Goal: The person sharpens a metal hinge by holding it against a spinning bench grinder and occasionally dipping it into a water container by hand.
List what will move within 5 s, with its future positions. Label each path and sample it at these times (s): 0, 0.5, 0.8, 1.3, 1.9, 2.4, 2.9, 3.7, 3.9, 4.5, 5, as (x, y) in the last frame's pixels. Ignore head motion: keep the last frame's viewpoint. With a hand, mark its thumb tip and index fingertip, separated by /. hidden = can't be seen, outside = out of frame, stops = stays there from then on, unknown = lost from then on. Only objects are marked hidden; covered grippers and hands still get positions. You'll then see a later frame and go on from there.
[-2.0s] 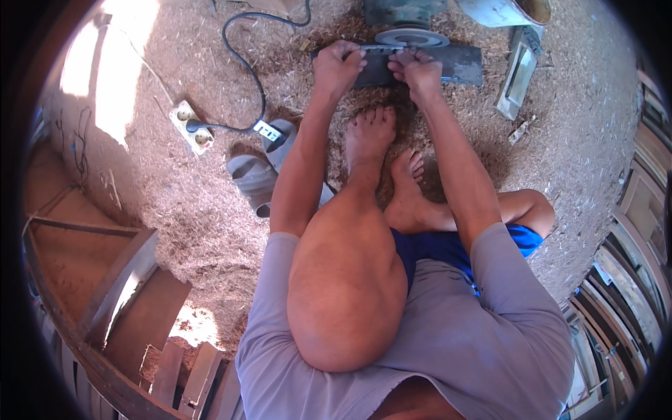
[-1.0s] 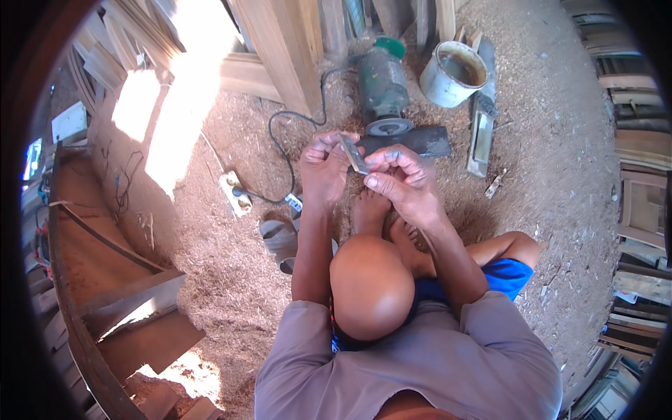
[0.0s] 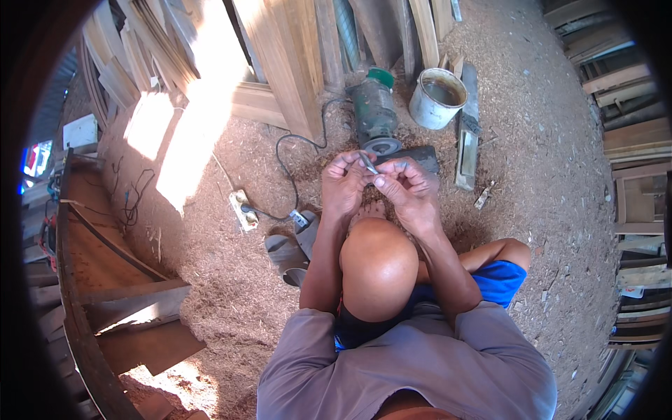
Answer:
slotted flat metal hinge plate: (369, 164) (373, 165) (373, 166) (373, 168) (374, 175) (370, 176) (368, 181) (375, 171) (375, 170) (388, 158) (444, 90)
left hand: (359, 161)/(361, 155) (356, 150)/(356, 142) (360, 152)/(362, 142) (364, 155)/(365, 146) (352, 162)/(376, 151) (361, 171)/(379, 163) (348, 165)/(373, 162) (370, 163)/(373, 164) (370, 170)/(370, 163) (370, 169)/(372, 169) (351, 195)/(353, 181)
right hand: (378, 179)/(380, 171) (392, 182)/(389, 174) (393, 181)/(392, 175) (392, 180)/(391, 175) (387, 185)/(385, 181) (383, 186)/(380, 181) (384, 189)/(379, 186) (387, 181)/(385, 174) (388, 180)/(386, 174) (403, 153)/(402, 148) (444, 83)/(445, 84)

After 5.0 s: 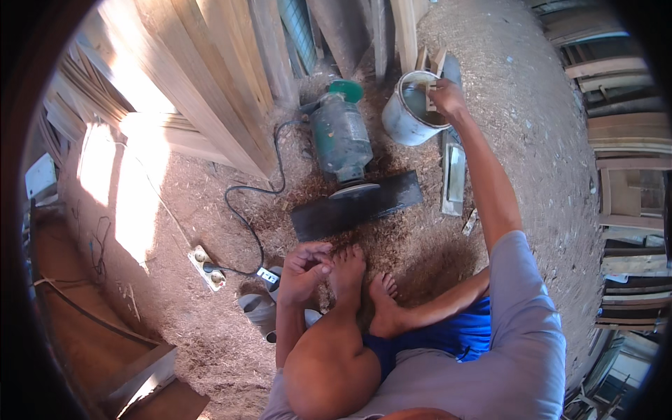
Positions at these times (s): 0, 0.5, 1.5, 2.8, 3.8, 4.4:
slotted flat metal hinge plate: (430, 98) (412, 132) (366, 213) (346, 197) stops
left hand: (327, 268)/(327, 246) (321, 265)/(321, 252) (354, 226)/(352, 221) (334, 205)/(331, 205) (330, 201)/(329, 202) (333, 199)/(332, 199)
right hand: (431, 89)/(431, 88) (429, 105)/(431, 104) (376, 209)/(377, 207) (359, 199)/(360, 198) stops

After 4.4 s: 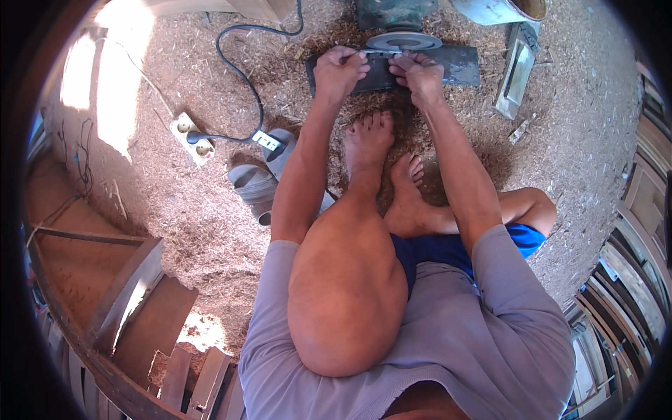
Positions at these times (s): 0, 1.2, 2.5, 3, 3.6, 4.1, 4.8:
slotted flat metal hinge plate: (380, 54) (392, 53) (383, 52) (379, 52) (385, 51) (390, 53) (394, 53)
left hand: (362, 54)/(360, 54) (375, 54)/(372, 54) (364, 54)/(363, 56) (360, 55)/(359, 57) (365, 53)/(365, 55) (372, 53)/(370, 54) (376, 55)/(375, 55)
right hand: (398, 55)/(398, 57) (409, 56)/(410, 56) (398, 54)/(399, 54) (395, 53)/(394, 54) (401, 55)/(400, 56) (406, 55)/(407, 55) (409, 56)/(411, 55)

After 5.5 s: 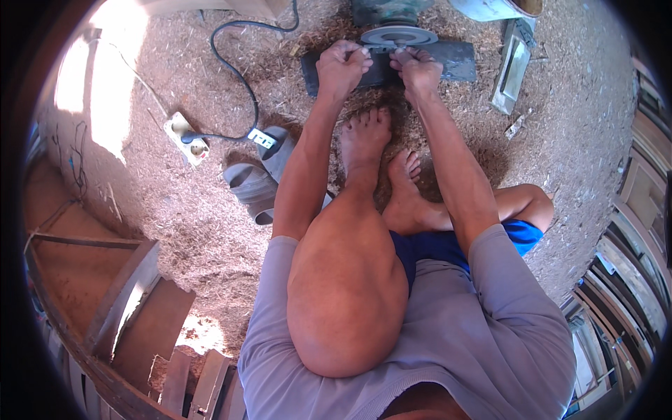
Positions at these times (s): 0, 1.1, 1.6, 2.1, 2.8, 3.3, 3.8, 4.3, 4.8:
slotted flat metal hinge plate: (381, 48) (386, 61) (488, 113) (518, 125) (506, 121) (479, 121) (468, 126) (466, 131) (455, 136)
left hand: (363, 50)/(363, 51) (366, 59)/(365, 58) (472, 68)/(478, 43) (500, 94)/(506, 93) (488, 96)/(490, 98) (471, 96)/(486, 77) (457, 138)/(492, 117) (457, 146)/(487, 130) (443, 137)/(474, 134)
right hand: (398, 48)/(400, 49) (415, 73)/(411, 67) (502, 184)/(511, 157) (537, 176)/(536, 155) (533, 171)/(530, 155) (491, 149)/(489, 139) (472, 147)/(473, 138) (471, 152)/(471, 145) (462, 158)/(461, 151)

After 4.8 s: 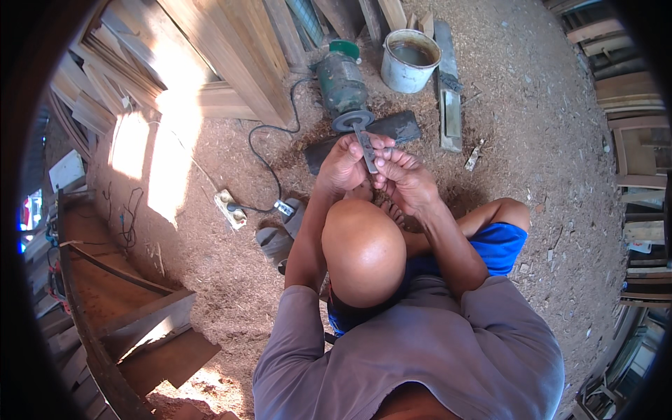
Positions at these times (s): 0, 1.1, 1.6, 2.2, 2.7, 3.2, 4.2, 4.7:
slotted flat metal hinge plate: (365, 148) (366, 161) (367, 161) (377, 152) (383, 139) (423, 118) (407, 119) (405, 124)
left hand: (351, 146)/(378, 145) (337, 144)/(366, 143) (339, 144)/(368, 144) (364, 139)/(368, 128) (368, 126)/(371, 112) (409, 108)/(411, 104) (396, 113)/(399, 111) (393, 114)/(394, 111)
right hand: (379, 161)/(376, 157) (381, 172)/(377, 167) (384, 172)/(378, 167) (387, 163)/(385, 161) (399, 153)/(395, 146) (441, 138)/(436, 124) (419, 135)/(418, 122) (423, 135)/(418, 125)

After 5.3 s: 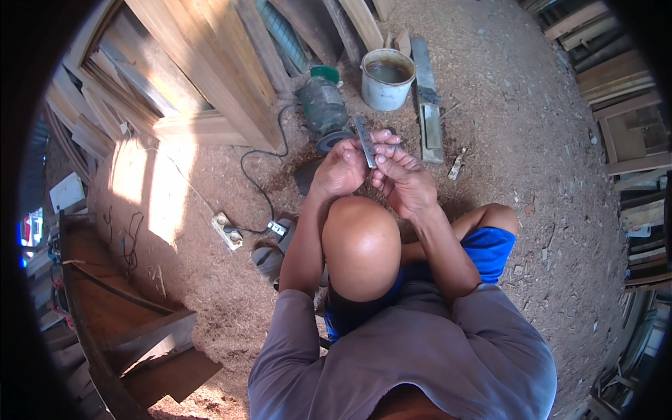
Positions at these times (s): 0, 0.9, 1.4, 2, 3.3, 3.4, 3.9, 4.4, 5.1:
slotted flat metal hinge plate: (365, 142) (361, 143) (359, 147) (361, 144) (355, 160) (349, 170) (343, 168) (337, 161) (335, 159)
left hand: (345, 150)/(386, 135) (354, 153)/(380, 142) (348, 148)/(375, 148) (350, 135)/(354, 128) (340, 167)/(340, 168) (338, 177)/(337, 178) (332, 174)/(328, 175) (326, 167)/(325, 168) (326, 165)/(325, 167)
right hand: (380, 157)/(378, 152) (377, 156)/(376, 152) (374, 159)/(372, 155) (376, 153)/(374, 145) (372, 157)/(369, 158) (366, 167)/(365, 168) (353, 169)/(356, 168) (346, 159)/(347, 160) (346, 157)/(346, 159)

